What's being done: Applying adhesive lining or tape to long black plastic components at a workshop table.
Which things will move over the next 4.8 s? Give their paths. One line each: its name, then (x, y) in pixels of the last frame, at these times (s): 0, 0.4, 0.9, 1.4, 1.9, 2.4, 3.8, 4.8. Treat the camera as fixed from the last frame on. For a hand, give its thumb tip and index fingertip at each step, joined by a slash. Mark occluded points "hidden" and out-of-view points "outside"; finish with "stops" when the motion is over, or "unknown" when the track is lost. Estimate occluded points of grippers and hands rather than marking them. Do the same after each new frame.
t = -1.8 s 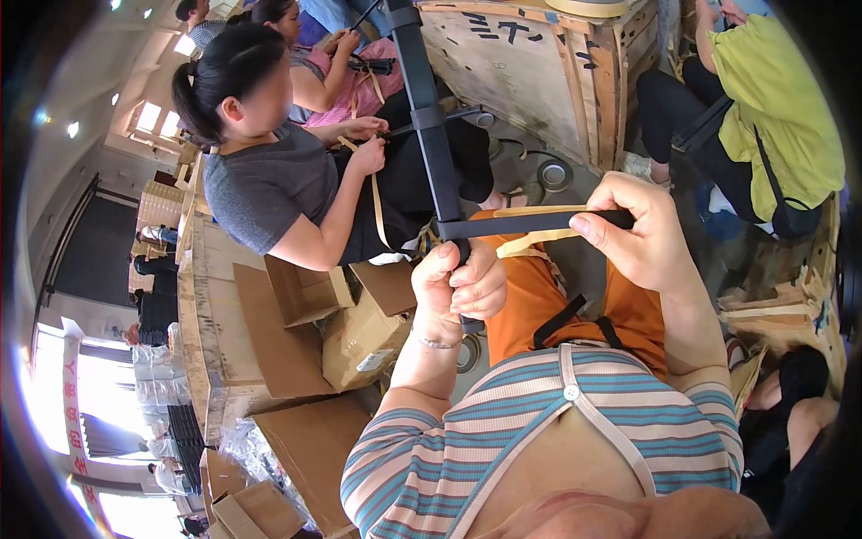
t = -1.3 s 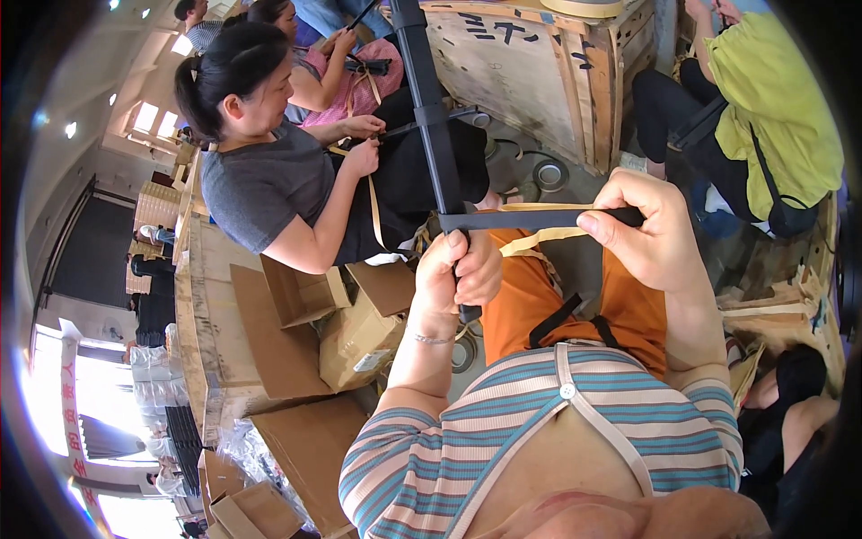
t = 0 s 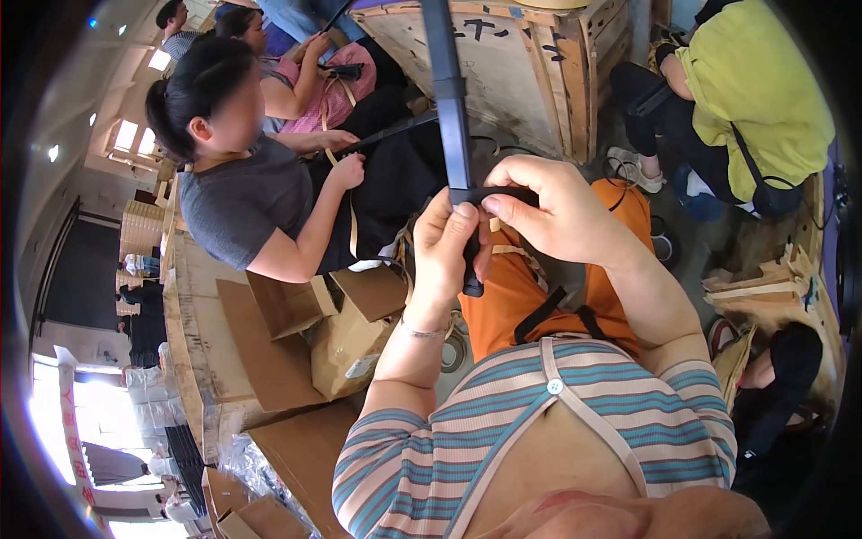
long black plastic bar: (453, 121) (474, 121) (533, 91) (548, 86) (436, 11) outside outside outside
black foam tape with yellow backing: (515, 197) (516, 183) (554, 107) (568, 112) (561, 125) (547, 120) (543, 131) (523, 129)
left hand: (464, 202)/(481, 212) (465, 198)/(494, 228) (498, 153)/(516, 220) (551, 158)/(555, 191) (442, 52)/(432, 63) outside/(432, 5) (449, 7)/(457, 9) outside
right hand: (492, 202)/(491, 191) (513, 185)/(517, 186) (563, 108)/(538, 116) (555, 113)/(549, 111) (551, 127)/(553, 127) (542, 122)/(545, 121) (543, 136)/(537, 127) (525, 139)/(517, 128)

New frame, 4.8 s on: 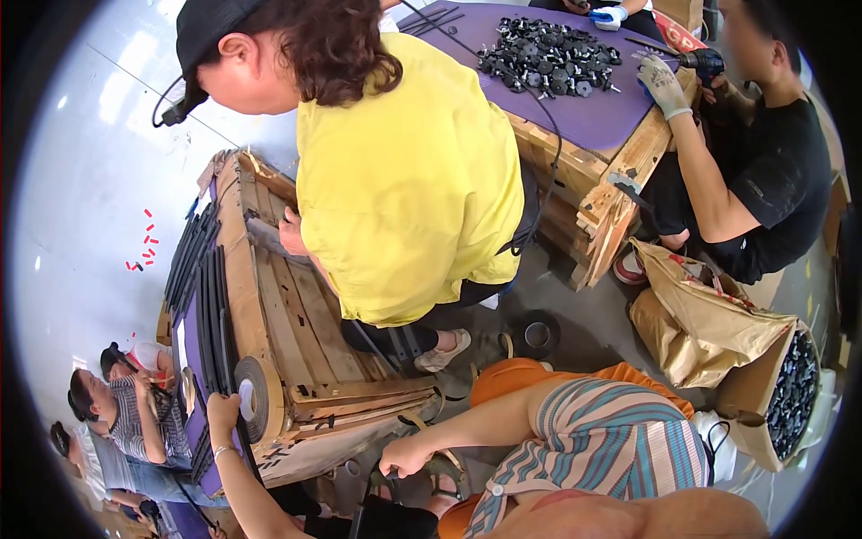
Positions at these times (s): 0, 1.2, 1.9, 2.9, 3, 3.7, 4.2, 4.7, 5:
long black plastic bar: (236, 420) outside outside outside outside outside stops
black foam tape with yellow backing: (391, 473) outside outside outside outside outside outside outside outside
left hand: (233, 397)/(228, 405) outside outside outside outside outside outside stops
right hand: (401, 475)/(388, 477) outside outside outside outside outside outside outside outside

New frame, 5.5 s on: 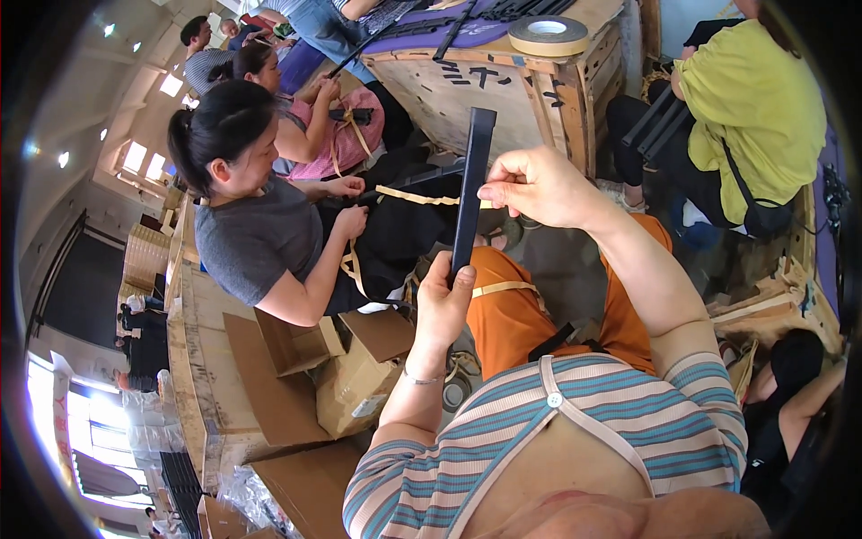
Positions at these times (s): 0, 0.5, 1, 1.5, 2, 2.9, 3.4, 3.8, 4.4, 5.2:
long black plastic bar: (462, 251) (469, 255) (464, 289) (451, 293) (467, 294) (506, 271) (474, 277) (453, 274) (432, 265) (463, 251)
black foam tape with yellow backing: (492, 197) (484, 200) (477, 239) (462, 244) (478, 250) (533, 215) (495, 216) (480, 222) (459, 220) (512, 204)
left hand: (470, 263)/(468, 272) (470, 266)/(477, 285) (473, 286)/(472, 298) (461, 295)/(456, 303) (479, 296)/(470, 301) (515, 280)/(507, 277) (488, 284)/(475, 282) (466, 276)/(447, 277) (429, 285)/(438, 284) (451, 264)/(475, 265)
right hand: (483, 194)/(491, 197) (474, 200)/(489, 203) (470, 231)/(479, 231) (451, 242)/(464, 241) (468, 239)/(482, 240) (529, 222)/(530, 223) (497, 225)/(496, 221) (478, 223)/(481, 223) (459, 222)/(468, 225) (510, 206)/(520, 213)

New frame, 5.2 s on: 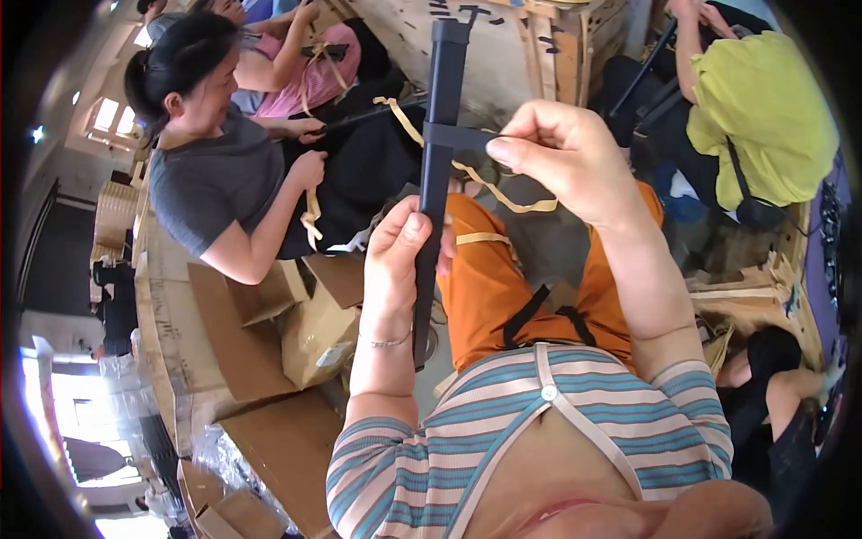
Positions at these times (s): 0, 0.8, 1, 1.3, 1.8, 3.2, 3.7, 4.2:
long black plastic bar: (432, 195) (422, 214) (404, 221) (405, 227) (415, 220) (422, 221) (437, 224) (411, 209)
black foam tape with yellow backing: (496, 143) (477, 162) (480, 174) (476, 176) (457, 171) (435, 161) (450, 162) (478, 217)
left hand: (418, 210)/(445, 212) (409, 227)/(437, 224) (387, 241)/(420, 232) (376, 237)/(425, 247) (389, 227)/(438, 246) (409, 231)/(432, 265) (415, 219)/(448, 255) (453, 237)/(447, 224)
right hand: (493, 145)/(504, 154) (473, 164)/(499, 171) (477, 177)/(500, 182) (469, 180)/(496, 186) (460, 168)/(462, 154) (407, 186)/(389, 166) (434, 184)/(412, 174) (462, 238)/(461, 219)

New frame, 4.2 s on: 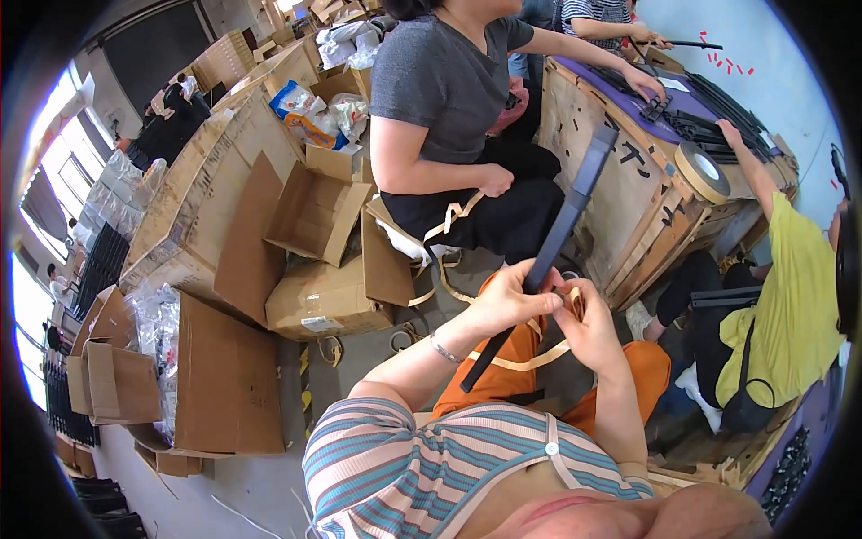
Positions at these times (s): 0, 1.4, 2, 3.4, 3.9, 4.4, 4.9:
long black plastic bar: (545, 259) (546, 287) (559, 284) (560, 285) (556, 275) (544, 276) (559, 282)
black foam tape with yellow backing: (575, 299) (593, 298) (592, 288) (583, 288) (600, 290) (597, 284) (607, 294)
left hand: (562, 299)/(558, 287) (540, 301)/(547, 309) (550, 293)/(555, 310) (552, 296)/(550, 313) (556, 290)/(553, 291) (536, 282)/(544, 294) (552, 279)/(560, 298)
right hand: (554, 306)/(562, 292) (603, 296)/(595, 302) (586, 284)/(585, 289) (570, 280)/(571, 286) (590, 280)/(592, 290) (589, 280)/(589, 290) (599, 283)/(602, 298)

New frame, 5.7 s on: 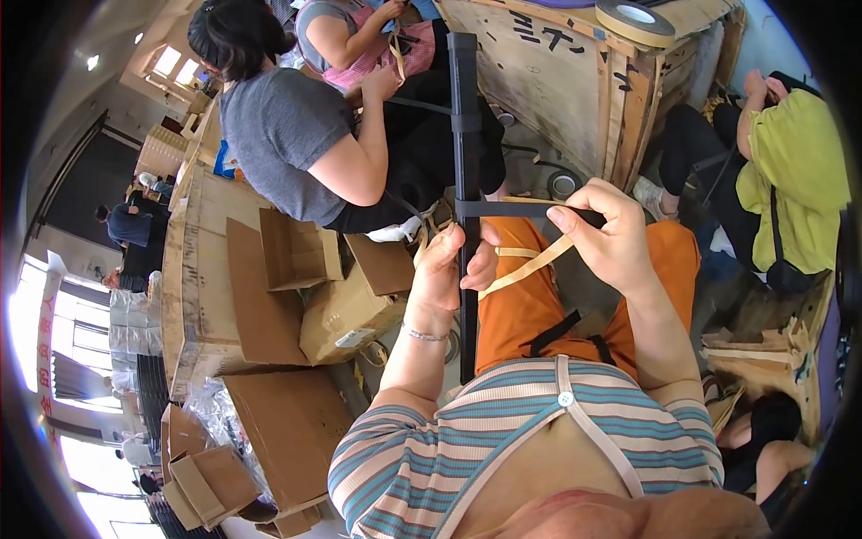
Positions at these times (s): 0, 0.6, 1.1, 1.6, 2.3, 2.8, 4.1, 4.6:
long black plastic bar: (469, 209) (481, 208) (491, 209) (483, 211) (498, 206) (530, 194) (504, 189) (516, 182)
black foam tape with yellow backing: (572, 216) (560, 211) (531, 213) (512, 212) (518, 172) (556, 164) (543, 235) (541, 205)
left hand: (447, 223)/(493, 238) (459, 214)/(508, 241) (476, 215)/(502, 225) (478, 214)/(499, 235) (475, 201)/(504, 240) (513, 269)/(523, 299) (516, 232)/(525, 246) (509, 230)/(525, 250)
right hand: (556, 211)/(571, 216) (543, 210)/(550, 206) (520, 215)/(524, 208) (496, 211)/(508, 215) (505, 188)/(505, 189) (534, 178)/(534, 188) (541, 233)/(544, 241) (531, 207)/(544, 216)

